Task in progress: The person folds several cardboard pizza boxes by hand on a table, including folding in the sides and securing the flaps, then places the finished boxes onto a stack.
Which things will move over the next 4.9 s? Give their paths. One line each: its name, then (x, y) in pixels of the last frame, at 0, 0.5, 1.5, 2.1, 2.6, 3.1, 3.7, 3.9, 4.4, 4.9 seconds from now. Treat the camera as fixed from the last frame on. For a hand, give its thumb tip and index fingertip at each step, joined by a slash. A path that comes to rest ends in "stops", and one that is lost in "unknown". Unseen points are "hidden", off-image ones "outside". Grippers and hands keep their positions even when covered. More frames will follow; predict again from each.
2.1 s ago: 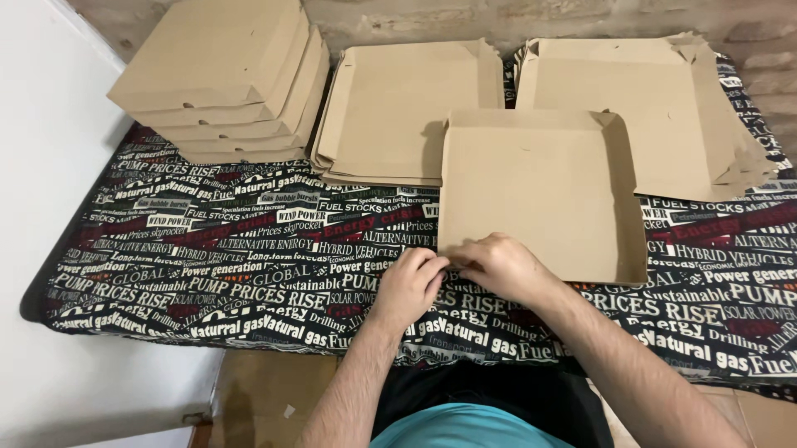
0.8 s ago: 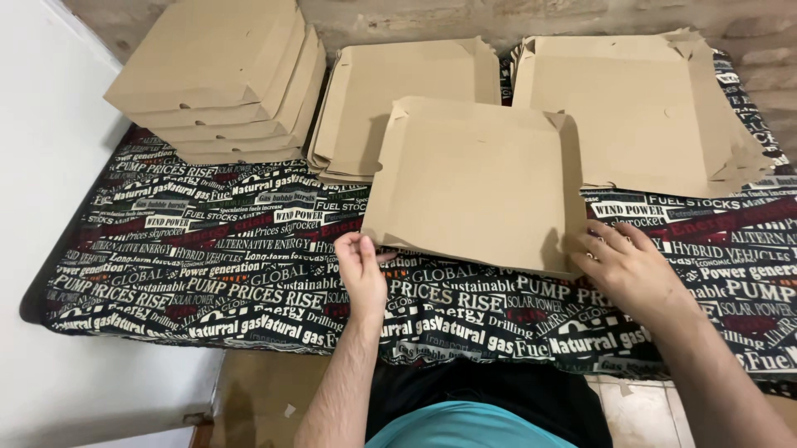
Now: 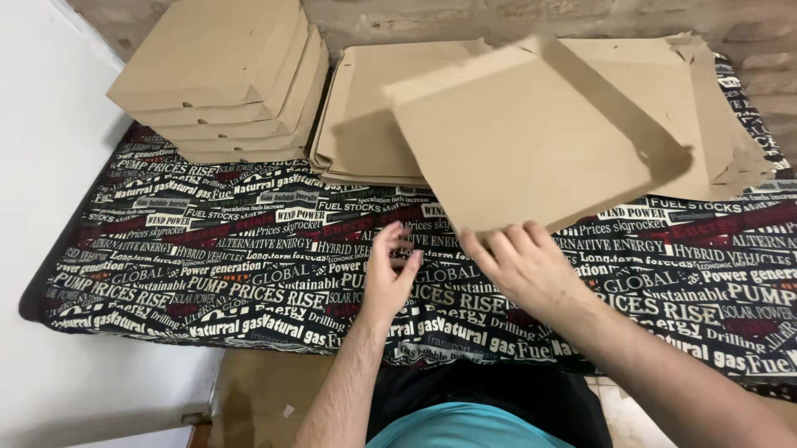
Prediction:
brown cardboard pizza box lid: (538, 139) (507, 180) (512, 180) (513, 181) (516, 177) (533, 180) (626, 86) (613, 97) (597, 111) (586, 114)
left hand: (419, 253)/(397, 224) (435, 267)/(438, 263) (436, 272)/(436, 268) (440, 279)/(437, 283) (443, 278)/(438, 278) (422, 261)/(409, 247) (424, 265)/(423, 265) stops
right hand: (495, 256)/(472, 239) (448, 267)/(440, 258) (455, 259)/(452, 255) (458, 261)/(459, 261) (458, 266)/(460, 259) (535, 234)/(524, 219) (646, 95)/(659, 95) (600, 172)/(593, 142) (553, 188)/(565, 163) (509, 167)/(501, 154)

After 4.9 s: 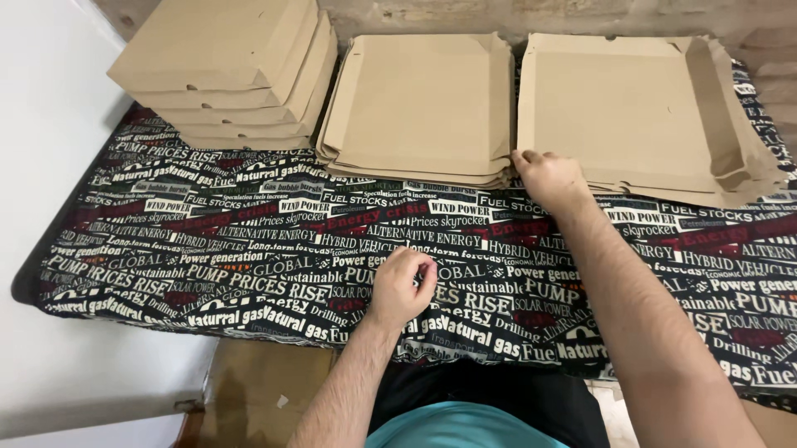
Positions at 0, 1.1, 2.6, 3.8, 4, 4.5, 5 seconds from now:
brown cardboard pizza box lid: (623, 112) (631, 112) (682, 96) stops
brown cardboard pizza box lid: (214, 39) (214, 39) (212, 20) (402, 42) (467, 156) (468, 203) (466, 204)
left hand: (435, 262)/(433, 267) (438, 264)/(436, 268) (250, 56)/(249, 74) (306, 158)/(299, 133) (358, 223)/(350, 196) (378, 258)/(365, 229) (373, 249)/(362, 224)
right hand: (522, 165)/(514, 151) (539, 182)/(530, 168) (507, 240)/(520, 249) (567, 190)/(547, 175) (563, 221)/(571, 201) (542, 256)/(559, 230) (558, 237)/(565, 220)

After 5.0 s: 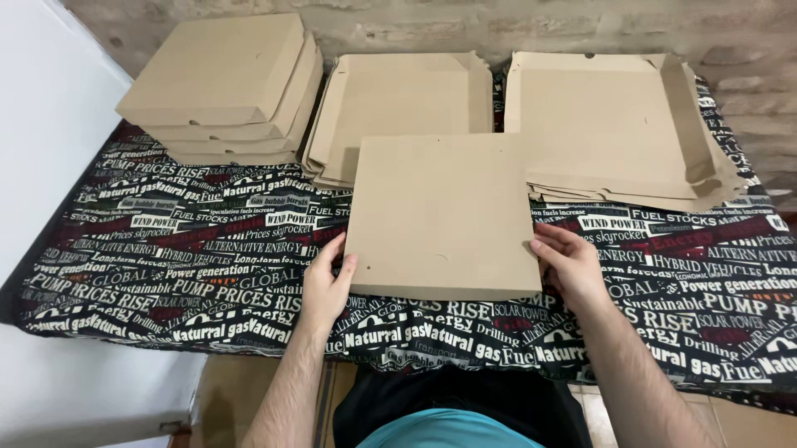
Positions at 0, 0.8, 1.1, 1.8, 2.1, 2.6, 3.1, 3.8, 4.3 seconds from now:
brown cardboard pizza box lid: (442, 213) (437, 210) (437, 200) (717, 201) (679, 203) (673, 202) stops
brown cardboard pizza box base tray: hidden hidden hidden (432, 220) (432, 220) (433, 220) (436, 195) (444, 170) (447, 168)
left hand: (355, 259)/(345, 234) (343, 247)/(328, 226) (344, 247)/(322, 214) (335, 258)/(327, 234) (394, 285)/(387, 263) (442, 304)/(446, 300) (404, 281)/(408, 279) (394, 258)/(394, 253) (390, 254)/(389, 252)
right hand: (532, 243)/(539, 226) (532, 240)/(544, 217) (542, 236)/(552, 211) (787, 293)/outside (760, 267)/(790, 261) (551, 252)/(532, 235) (504, 250)/(509, 249) (421, 244)/(432, 237) (424, 238)/(438, 236)

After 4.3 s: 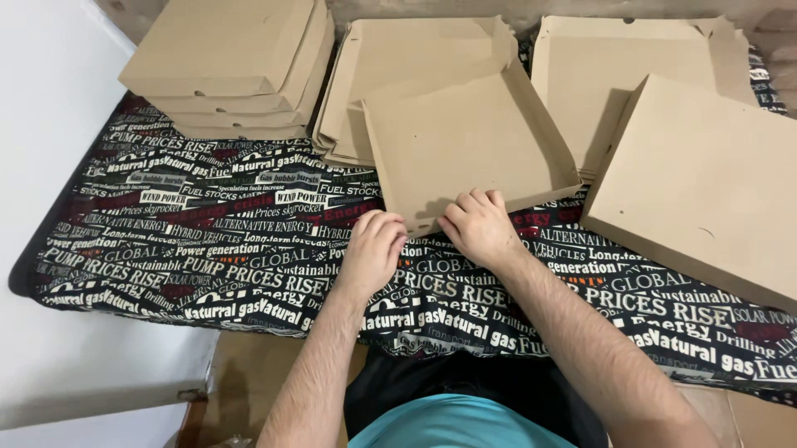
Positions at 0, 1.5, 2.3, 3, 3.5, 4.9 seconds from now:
brown cardboard pizza box base tray: (467, 147) (476, 119) (471, 138) (474, 140) (474, 142) (415, 169)
left hand: (404, 237)/(404, 235) (450, 236)/(434, 210) (431, 238)/(428, 235) (431, 237)/(432, 234) (443, 239)/(441, 215) (404, 224)/(403, 220)
right hand: (440, 220)/(454, 219) (453, 218)/(443, 217) (451, 219)/(463, 219) (453, 218)/(468, 219) (451, 225)/(453, 226) (479, 245)/(485, 214)

